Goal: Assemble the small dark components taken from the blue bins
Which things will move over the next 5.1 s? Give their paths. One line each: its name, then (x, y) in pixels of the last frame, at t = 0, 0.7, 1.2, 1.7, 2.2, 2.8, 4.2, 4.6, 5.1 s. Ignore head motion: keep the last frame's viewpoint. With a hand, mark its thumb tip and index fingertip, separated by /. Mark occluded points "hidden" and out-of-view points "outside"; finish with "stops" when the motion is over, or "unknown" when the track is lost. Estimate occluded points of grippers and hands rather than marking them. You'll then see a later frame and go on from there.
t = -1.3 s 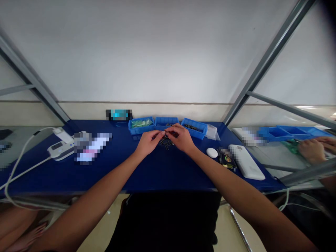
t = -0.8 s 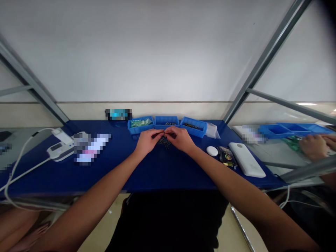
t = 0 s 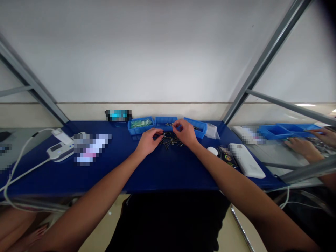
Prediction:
right hand: (174, 127)/(174, 126) (167, 138)/(161, 137) (170, 137)/(166, 138) (171, 134)/(168, 135) (165, 135)/(165, 134) (167, 133)/(165, 131) (166, 135)/(164, 133) (167, 135)/(165, 136) (170, 134)/(164, 130)

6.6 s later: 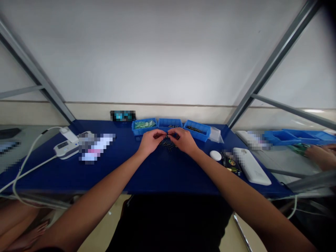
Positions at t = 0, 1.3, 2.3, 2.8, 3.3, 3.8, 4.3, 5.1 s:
small dark screw with nut: (167, 135) (167, 134) (167, 135) (168, 134) (185, 124) hidden hidden hidden
right hand: (170, 136)/(168, 133) (170, 136)/(165, 136) (170, 138)/(170, 137) (171, 136)/(171, 134) (187, 126)/(183, 125) (178, 132)/(176, 132) (175, 139)/(172, 139) (171, 139)/(168, 136)

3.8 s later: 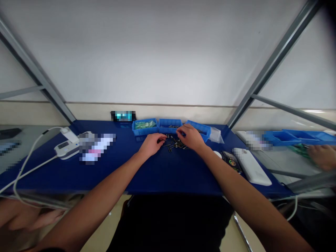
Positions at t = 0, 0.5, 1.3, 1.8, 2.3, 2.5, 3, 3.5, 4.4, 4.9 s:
left hand: (164, 141)/(168, 138) (163, 141)/(167, 138) (166, 138)/(167, 136) (166, 136)/(167, 131) (166, 137)/(172, 134) (166, 136)/(169, 133) (163, 137)/(165, 134) (166, 137)/(167, 135) (167, 137)/(170, 132) (165, 136)/(167, 133)
right hand: (178, 132)/(177, 133) (176, 139)/(172, 139) (172, 139)/(169, 137) (176, 136)/(170, 130) (172, 137)/(170, 137) (170, 138)/(168, 137) (172, 135)/(170, 135) (172, 138)/(170, 138) (171, 136)/(170, 135) (170, 137)/(169, 135)

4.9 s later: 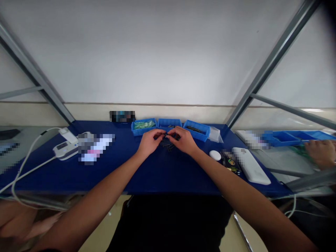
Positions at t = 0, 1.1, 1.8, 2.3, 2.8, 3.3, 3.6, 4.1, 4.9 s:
small dark screw with nut: (166, 134) (168, 134) (166, 135) (167, 134) (167, 135) (189, 119) hidden hidden hidden
left hand: (164, 136)/(166, 133) (166, 137)/(167, 132) (165, 136)/(163, 135) (166, 137)/(163, 133) (167, 138)/(165, 131) (165, 141)/(165, 137) (164, 141)/(165, 137) (166, 143)/(168, 139) (165, 136)/(168, 134)
right hand: (169, 137)/(168, 135) (172, 137)/(168, 132) (169, 139)/(167, 138) (170, 137)/(168, 136) (170, 138)/(168, 138) (190, 124)/(191, 124) (186, 127)/(187, 123) (169, 139)/(165, 139) (169, 137)/(168, 132)

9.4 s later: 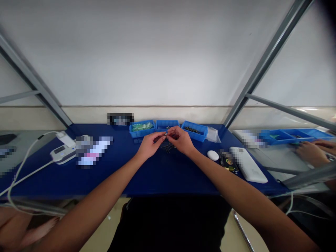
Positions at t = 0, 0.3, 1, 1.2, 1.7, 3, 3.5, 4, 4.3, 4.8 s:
right hand: (168, 137)/(168, 133) (168, 137)/(167, 132) (167, 136)/(167, 132) (167, 136)/(166, 132) (168, 137)/(168, 135) (168, 140)/(164, 141) (172, 138)/(167, 139) (173, 138)/(167, 138) stops

